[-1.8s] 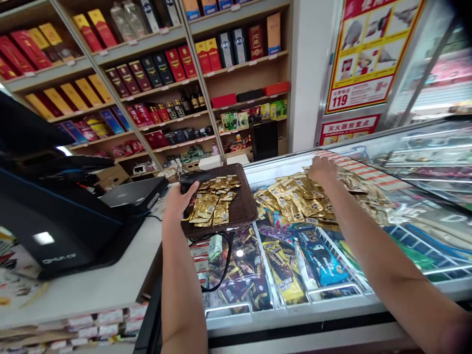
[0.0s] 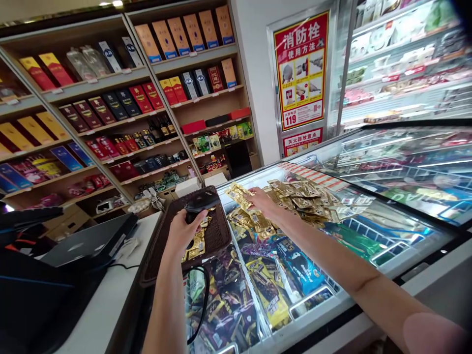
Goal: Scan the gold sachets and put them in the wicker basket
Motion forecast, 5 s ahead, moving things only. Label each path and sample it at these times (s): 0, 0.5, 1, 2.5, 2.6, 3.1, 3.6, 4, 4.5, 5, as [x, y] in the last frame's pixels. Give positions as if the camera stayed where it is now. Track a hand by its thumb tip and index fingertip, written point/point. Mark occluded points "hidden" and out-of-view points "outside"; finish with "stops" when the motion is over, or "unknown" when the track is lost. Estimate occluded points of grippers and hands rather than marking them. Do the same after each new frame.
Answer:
black barcode scanner: [199, 203] [204, 204] [202, 204] [151, 218] [154, 217] [178, 209] [199, 206] [207, 205] [209, 206] [213, 206]
gold sachet: hidden hidden hidden [173, 239] [176, 236] [224, 205] [246, 196] [245, 196] [248, 194] [255, 189]
left hand: [208, 211]/[199, 219] [210, 213]/[202, 218] [210, 212]/[202, 217] [159, 222]/[156, 230] [162, 221]/[159, 229] [185, 217]/[179, 226] [206, 216]/[198, 224] [214, 215]/[207, 221] [214, 217]/[207, 223] [219, 216]/[212, 222]

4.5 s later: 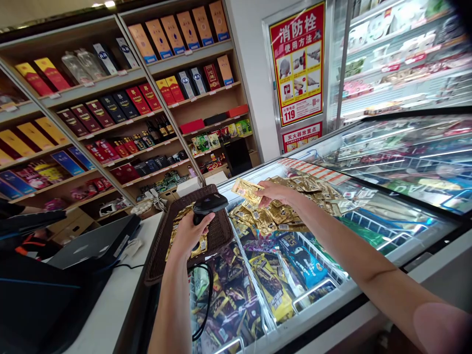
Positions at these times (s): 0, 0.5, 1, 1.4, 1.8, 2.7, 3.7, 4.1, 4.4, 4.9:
black barcode scanner: [209, 205] [213, 204] [174, 210] [164, 214] [164, 213] [210, 208] [212, 207] [186, 208] [159, 215] [163, 214]
gold sachet: [248, 191] [255, 186] [262, 195] hidden hidden hidden hidden hidden hidden hidden
gold sachet: hidden hidden hidden [197, 225] [202, 212] [248, 194] [252, 200] [252, 203] hidden hidden
left hand: [214, 214]/[208, 221] [220, 213]/[213, 220] [183, 214]/[177, 223] [173, 218]/[171, 225] [172, 216]/[171, 223] [215, 218]/[209, 223] [217, 217]/[211, 224] [194, 217]/[189, 226] [165, 221]/[165, 228] [171, 219]/[169, 227]
right hand: [252, 195]/[252, 188] [260, 190]/[260, 187] [258, 204]/[255, 199] [199, 229]/[201, 225] [207, 216]/[205, 216] [250, 185]/[249, 187] [257, 196]/[257, 197] [253, 203]/[252, 204] [204, 244]/[200, 233] [202, 251]/[200, 237]

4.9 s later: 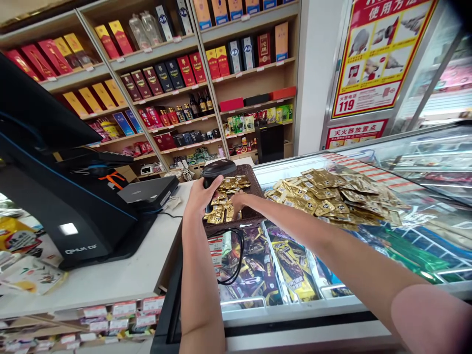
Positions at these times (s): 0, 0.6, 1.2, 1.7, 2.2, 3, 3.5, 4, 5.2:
black barcode scanner: [217, 170] [216, 168] [240, 167] [251, 171] [254, 174] [245, 170] [235, 174] [220, 172] [262, 174]
gold sachet: [231, 209] [252, 188] [278, 163] [285, 169] [285, 169] [346, 157] [341, 157] hidden hidden
left hand: [225, 176]/[218, 184] [225, 174]/[218, 183] [250, 175]/[239, 183] [258, 180]/[248, 187] [261, 183]/[251, 189] [253, 179]/[241, 188] [244, 180]/[233, 187] [229, 178]/[221, 187] [268, 182]/[258, 189]
right hand: [231, 217]/[231, 205] [251, 192]/[254, 186] [282, 168]/[285, 168] [288, 180]/[288, 168] [288, 181]/[286, 169] [353, 163]/[356, 159] [339, 165]/[340, 161] unknown

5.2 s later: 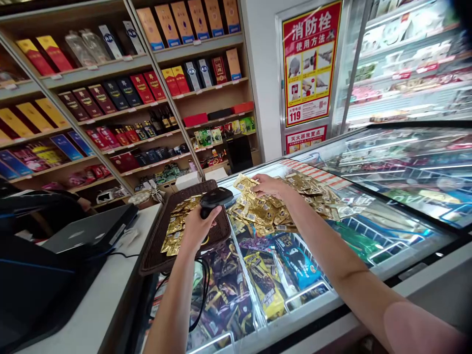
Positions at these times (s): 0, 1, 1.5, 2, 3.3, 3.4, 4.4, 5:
black barcode scanner: [215, 199] [174, 205] [149, 213] [152, 210] [225, 207] [225, 208] [217, 204] [149, 208]
gold sachet: [246, 184] [263, 192] hidden hidden hidden hidden hidden hidden
gold sachet: hidden hidden [177, 244] [182, 232] [251, 199] [252, 200] [269, 195] hidden
left hand: [221, 207]/[215, 214] [182, 212]/[176, 221] [158, 216]/[154, 225] [162, 214]/[158, 223] [230, 215]/[223, 221] [230, 216]/[224, 221] [223, 213]/[217, 218] [158, 213]/[156, 222]
right hand: [250, 191]/[249, 183] [262, 192]/[262, 186] [172, 253]/[171, 239] [183, 245]/[177, 222] [259, 202]/[257, 197] [259, 202]/[257, 197] [274, 200]/[271, 190] [225, 204]/[223, 202]

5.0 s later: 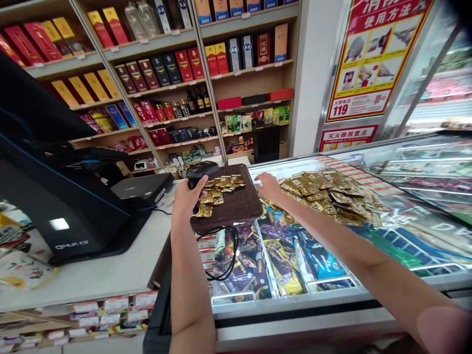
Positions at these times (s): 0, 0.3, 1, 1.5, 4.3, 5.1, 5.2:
black barcode scanner: [201, 171] [197, 171] [216, 172] [232, 171] [215, 174] [201, 175] [203, 175]
gold sachet: hidden [204, 203] [227, 202] [267, 186] [347, 207] hidden hidden
left hand: [209, 177]/[203, 185] [204, 177]/[199, 186] [223, 178]/[216, 186] [239, 179]/[232, 185] [224, 181]/[217, 187] [208, 180]/[203, 189] [209, 180]/[205, 188]
right hand: [257, 185]/[255, 182] [201, 209]/[198, 200] [224, 209]/[223, 198] [268, 189]/[271, 184] [335, 209]/[337, 201] [212, 203]/[212, 201] [220, 192]/[219, 193]

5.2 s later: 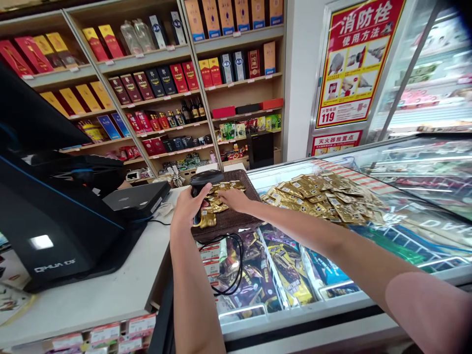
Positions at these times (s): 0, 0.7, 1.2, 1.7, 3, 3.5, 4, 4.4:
black barcode scanner: [205, 179] [200, 176] [225, 174] [257, 182] [218, 178] [207, 179] [211, 176] [241, 174]
gold sachet: [208, 219] [207, 206] [285, 179] [312, 176] [289, 185] hidden hidden hidden
gold sachet: hidden hidden hidden hidden hidden hidden [219, 198] [277, 184]
left hand: [213, 184]/[207, 193] [210, 181]/[203, 190] [234, 182]/[224, 190] [264, 191]/[251, 197] [229, 183]/[219, 193] [215, 184]/[209, 194] [219, 182]/[213, 191] [249, 183]/[238, 191]
right hand: [221, 198]/[220, 199] [211, 211]/[209, 212] [282, 191]/[274, 184] [305, 196]/[298, 187] [280, 181]/[279, 181] unknown

